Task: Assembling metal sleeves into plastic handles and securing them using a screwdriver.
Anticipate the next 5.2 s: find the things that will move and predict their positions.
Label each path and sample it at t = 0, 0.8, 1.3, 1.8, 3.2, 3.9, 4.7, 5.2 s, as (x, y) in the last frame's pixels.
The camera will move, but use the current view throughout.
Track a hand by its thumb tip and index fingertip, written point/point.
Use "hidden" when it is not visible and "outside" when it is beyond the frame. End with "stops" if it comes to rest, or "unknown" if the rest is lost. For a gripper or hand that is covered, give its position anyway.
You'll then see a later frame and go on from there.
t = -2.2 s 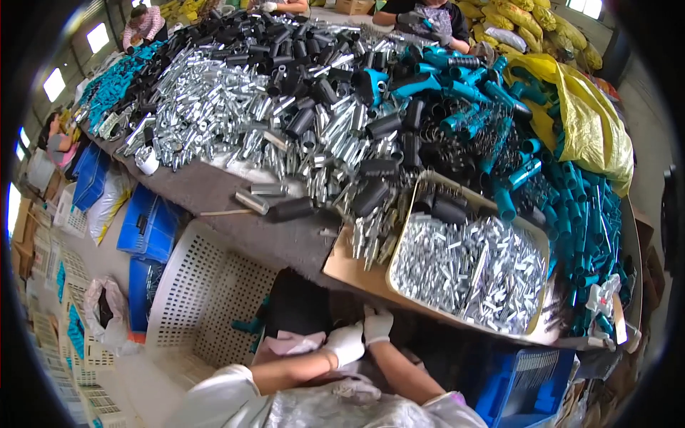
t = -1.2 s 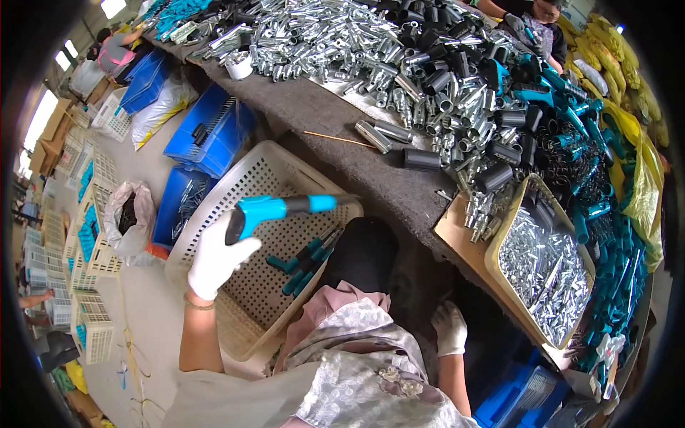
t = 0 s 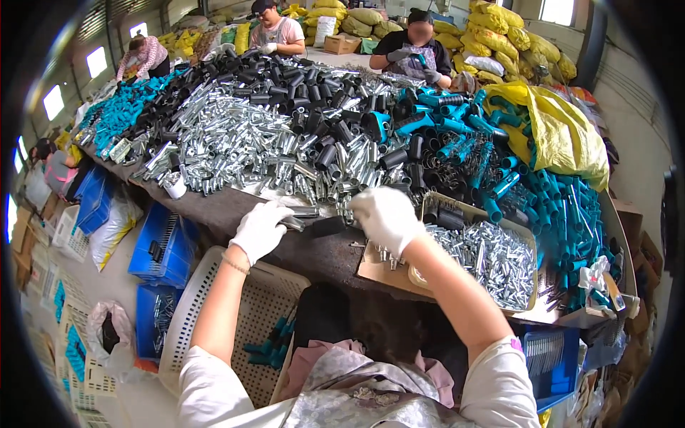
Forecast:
silver metal sleeve: (289, 221) (300, 263) (361, 321) (361, 330) (420, 353) (415, 358) (422, 359) (410, 353)
left hand: (285, 228)/(290, 214) (301, 270)/(308, 254) (370, 334)/(367, 313) (374, 343)/(364, 327) (409, 365)/(424, 335) (407, 368)/(414, 352) (414, 370)/(422, 353) (402, 363)/(408, 347)
right hand: (361, 211)/(356, 210) (369, 159)/(363, 156) (382, 329)/(377, 297) (378, 255)/(389, 240) (433, 364)/(429, 343) (552, 355)/(551, 352) (520, 354)/(518, 354) (520, 357)/(519, 356)

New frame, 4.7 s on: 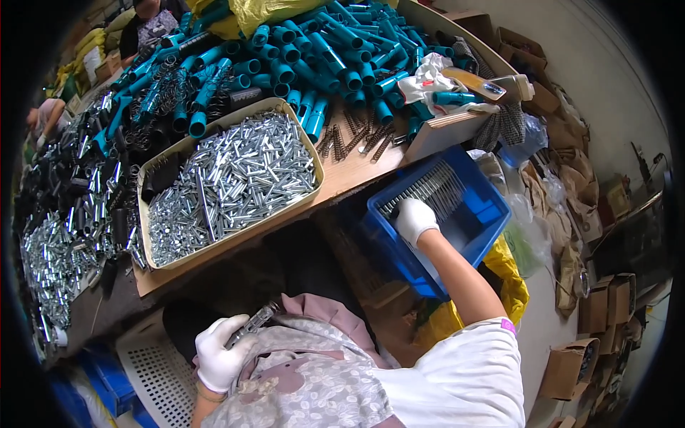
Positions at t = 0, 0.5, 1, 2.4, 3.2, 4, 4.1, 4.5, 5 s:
silver metal sleeve: (253, 323) (236, 326) (227, 326) (171, 317) (108, 317) (115, 302) stops
thin metal rod with cylindrical end: hidden hidden hidden (209, 329) (199, 312) (202, 319) (203, 320) (200, 327) (204, 317)
left hand: (254, 339)/(244, 319) (239, 340)/(230, 322) (232, 340)/(223, 324) (185, 334)/(181, 317) (133, 274)/(131, 271) (142, 273)/(140, 265) (141, 273)/(139, 263) (140, 269)/(140, 263) (145, 256)/(144, 254)
right hand: (401, 216)/(400, 216) (404, 218)/(405, 216) (409, 210)/(417, 208) (224, 335)/(219, 327) (216, 327)/(214, 330) (220, 334)/(219, 336) (221, 335)/(218, 337) (221, 342)/(215, 343) (220, 333)/(220, 332)

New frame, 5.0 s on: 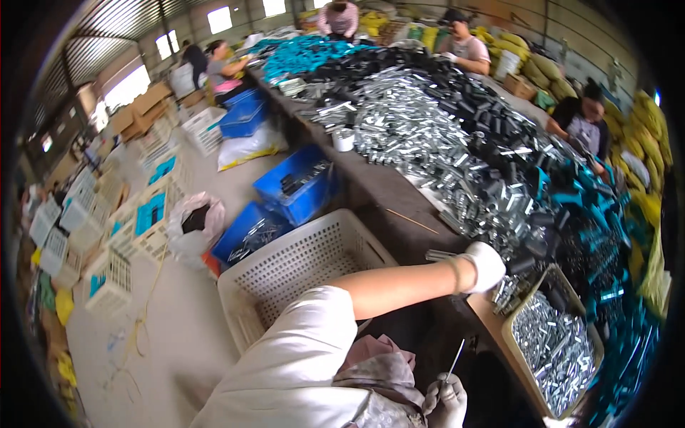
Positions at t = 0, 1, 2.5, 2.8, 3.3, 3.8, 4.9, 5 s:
thin metal rod with cylindrical end: (455, 362) (459, 361) (471, 348) (469, 350) (467, 350) (453, 357) (456, 365) (456, 362)
left hand: (482, 279)/(482, 275) (476, 280)/(472, 278) (455, 364)/(460, 358) (454, 371)/(461, 365) (458, 371)/(465, 368) (458, 388)/(472, 355) (465, 364)/(455, 363) (467, 357)/(457, 358)
right hand: (448, 381)/(439, 375) (453, 386)/(443, 380) (451, 379)/(458, 358) (447, 380)/(456, 360) (450, 380)/(460, 362) (444, 387)/(453, 370) stops

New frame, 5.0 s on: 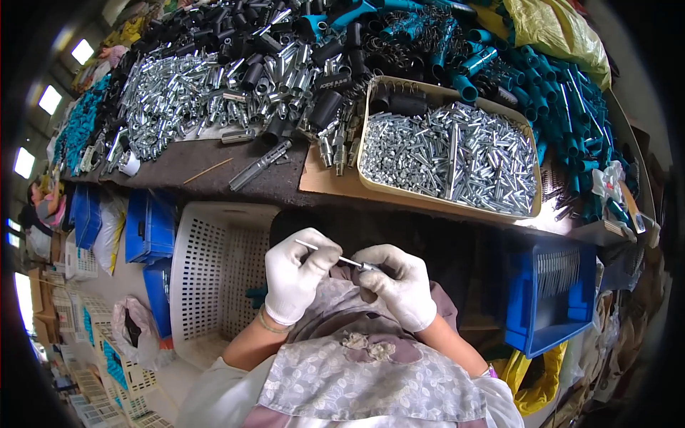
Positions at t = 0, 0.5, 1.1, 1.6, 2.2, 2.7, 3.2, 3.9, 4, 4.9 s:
silver metal sleeve: (258, 167) (258, 167) (263, 157) (375, 292) (356, 269) (365, 285) (362, 287) (365, 281) (365, 281) (369, 287)
thin metal rod with cylindrical end: (340, 258) (345, 255) (368, 248) (376, 215) (434, 251) (411, 276) (410, 278) (410, 275) (410, 275) (403, 280)
left hand: (339, 248)/(335, 254) (334, 247)/(333, 250) (261, 169)/(258, 153) (371, 302)/(379, 278) (355, 285)/(355, 261) (363, 300)/(368, 274) (360, 301)/(365, 275) (367, 298)/(371, 269) (367, 298)/(371, 269) (367, 307)/(371, 277)
right hand: (360, 276)/(356, 264) (370, 261)/(369, 257) (398, 256)/(393, 255) (409, 232)/(405, 227) (459, 253)/(457, 252) (418, 284)/(418, 275) (418, 284)/(419, 274) (419, 281)/(418, 273) (419, 281)/(418, 273) (390, 290)/(402, 270)

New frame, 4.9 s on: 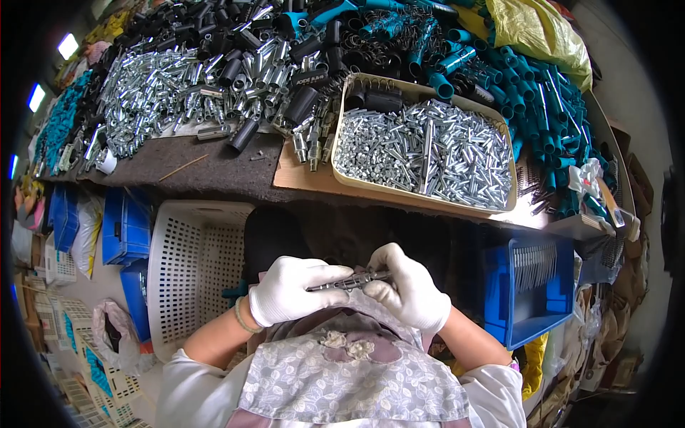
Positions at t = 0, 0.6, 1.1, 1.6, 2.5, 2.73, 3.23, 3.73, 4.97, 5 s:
silver metal sleeve: (345, 282) (349, 272) (355, 272) (350, 264) (351, 267) (340, 262) (336, 282) hidden hidden hidden
teal plastic handle tube: (440, 85) (440, 85) (440, 85) (440, 85) (469, 120) (482, 142) (384, 276) (359, 303) (332, 274) (333, 274)
left hand: (344, 303)/(346, 272) (343, 290)/(347, 259) (344, 287)/(347, 268) (347, 279)/(348, 257) (346, 285)/(348, 258) (337, 280)/(337, 253) (345, 298)/(347, 265) (362, 327)/(371, 281) (339, 286)/(342, 257) (339, 286)/(342, 257)
right hand: (366, 284)/(377, 265) (387, 249)/(357, 250) (381, 254)/(350, 253) (444, 99)/(464, 78) (451, 134)/(465, 108) (476, 173)/(476, 143) (394, 287)/(387, 262) (367, 301)/(354, 279) (358, 264)/(356, 256) (355, 268)/(353, 260)

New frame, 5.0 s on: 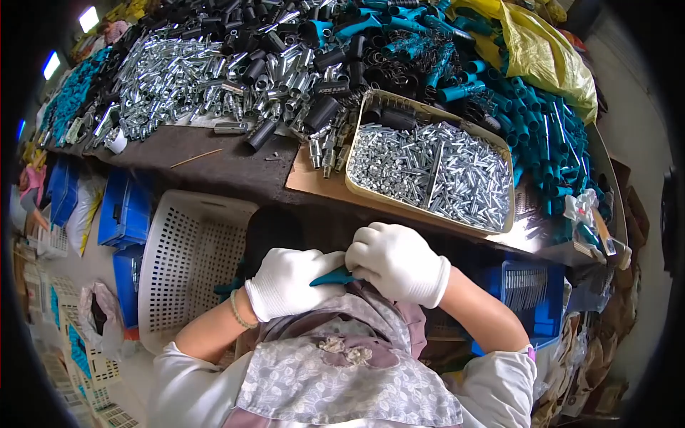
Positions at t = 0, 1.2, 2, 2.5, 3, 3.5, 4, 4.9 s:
teal plastic handle tube: (336, 277) (360, 298) (349, 262) (350, 262) (351, 263) (345, 260) (346, 265) (343, 270)
left hand: (340, 290)/(346, 262) (352, 313)/(357, 286) (331, 280)/(343, 253) (326, 281)/(344, 249) (332, 279)/(343, 252) (334, 282)/(334, 250) (323, 285)/(331, 252) (333, 288)/(339, 248)
right hand: (358, 273)/(357, 265) (365, 306)/(347, 279) (345, 280)/(351, 245) (347, 277)/(356, 257) (340, 279)/(351, 259) (388, 169)/(392, 164) (377, 231)/(372, 225) (358, 254)/(366, 244)

